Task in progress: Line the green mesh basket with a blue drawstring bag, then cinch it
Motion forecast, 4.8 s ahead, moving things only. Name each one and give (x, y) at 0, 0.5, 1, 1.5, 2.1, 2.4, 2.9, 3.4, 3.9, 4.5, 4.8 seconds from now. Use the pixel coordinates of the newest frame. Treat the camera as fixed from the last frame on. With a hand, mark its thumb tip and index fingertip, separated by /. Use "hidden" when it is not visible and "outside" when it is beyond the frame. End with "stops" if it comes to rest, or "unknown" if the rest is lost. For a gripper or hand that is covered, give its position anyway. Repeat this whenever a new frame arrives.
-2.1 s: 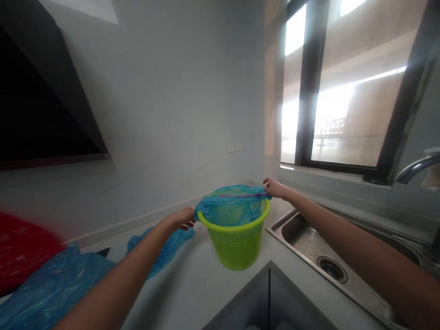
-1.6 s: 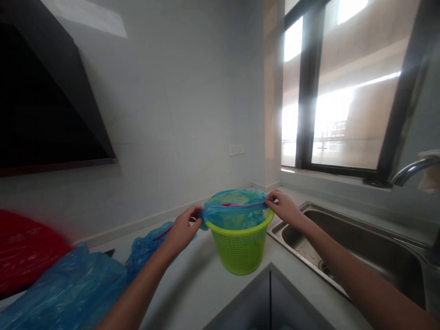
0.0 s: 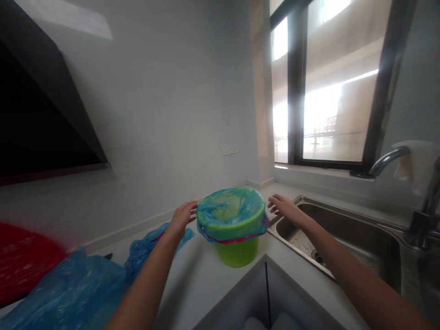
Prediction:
blue drawstring bag: (232, 214) (231, 215) (232, 211) (234, 210) (234, 209) (232, 203) (231, 203) (236, 201) (237, 204) (235, 203) (233, 200)
left hand: (198, 202)/(199, 203) (210, 199)/(210, 202) (210, 194)/(211, 198) (209, 199)/(210, 194) (209, 204)/(211, 198) (191, 194)/(189, 198) (210, 197)/(208, 200) (205, 196)/(205, 201) (208, 190)/(209, 196) (208, 188)/(210, 192) (205, 188)/(206, 193)
right hand: (270, 197)/(268, 203) (264, 216)/(266, 225) (265, 201)/(265, 205) (264, 195)/(269, 189) (256, 188)/(258, 186) (258, 187)/(259, 181) (258, 203)/(260, 206) (265, 191)/(268, 194) (258, 190)/(259, 190) (255, 184)/(259, 186) (257, 187)/(261, 185)

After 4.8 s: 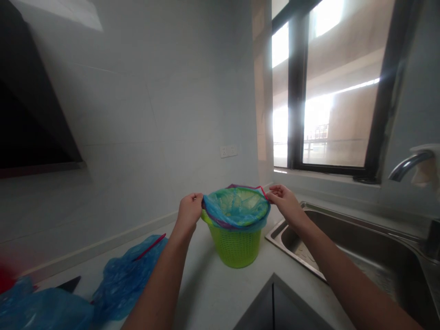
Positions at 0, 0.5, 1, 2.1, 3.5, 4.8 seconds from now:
blue drawstring bag: (236, 208) (233, 207) (234, 206) (238, 205) (228, 200) (230, 199)
left hand: (203, 194)/(205, 201) (195, 194)/(193, 203) (203, 199)/(202, 205) (207, 192)/(207, 196) (197, 190)/(199, 185) (209, 209)/(204, 200)
right hand: (265, 193)/(269, 190) (261, 205)/(268, 214) (266, 195)/(267, 199) (266, 189)/(267, 193) (254, 202)/(253, 200) (258, 193)/(250, 188)

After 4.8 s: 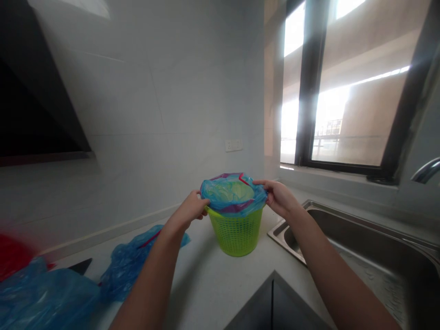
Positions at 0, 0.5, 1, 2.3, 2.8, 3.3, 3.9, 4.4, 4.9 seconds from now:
blue drawstring bag: (233, 194) (232, 203) (234, 202) (231, 196) (225, 193) (239, 198) (233, 194) (233, 196) (243, 208)
left hand: (211, 203)/(207, 194) (203, 201)/(196, 203) (200, 192)/(198, 197) (177, 176)/(174, 182) (152, 176)/(142, 178) unknown
right hand: (262, 190)/(254, 183) (257, 192)/(266, 200) (261, 191)/(266, 181) (269, 181)/(270, 179) (279, 178)/(282, 171) (294, 172)/(296, 165) (292, 161)/(291, 163) (273, 156)/(270, 165) (243, 169)/(240, 179)

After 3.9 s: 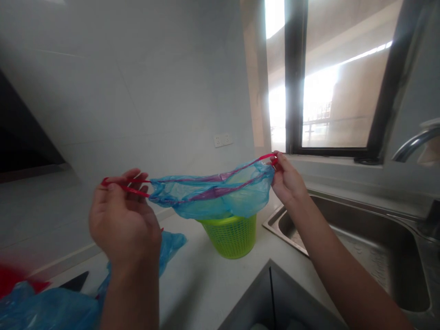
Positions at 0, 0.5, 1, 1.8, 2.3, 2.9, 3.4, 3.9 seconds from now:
blue drawstring bag: (219, 194) (219, 196) (229, 207) (231, 215) (227, 211) (218, 204) (224, 190) (227, 201)
left hand: (123, 183)/(124, 184) (177, 166)/(169, 154) (227, 168)/(226, 171) (231, 175)/(225, 177) (215, 174)/(216, 173) (209, 186)/(214, 190) (179, 173)/(174, 170) (182, 166)/(177, 164)
right hand: (277, 153)/(276, 155) (258, 150)/(256, 159) (227, 167)/(225, 177) (225, 166)/(223, 171) (229, 183)/(224, 187) (219, 183)/(218, 185) (257, 159)/(258, 163) (250, 154)/(256, 159)

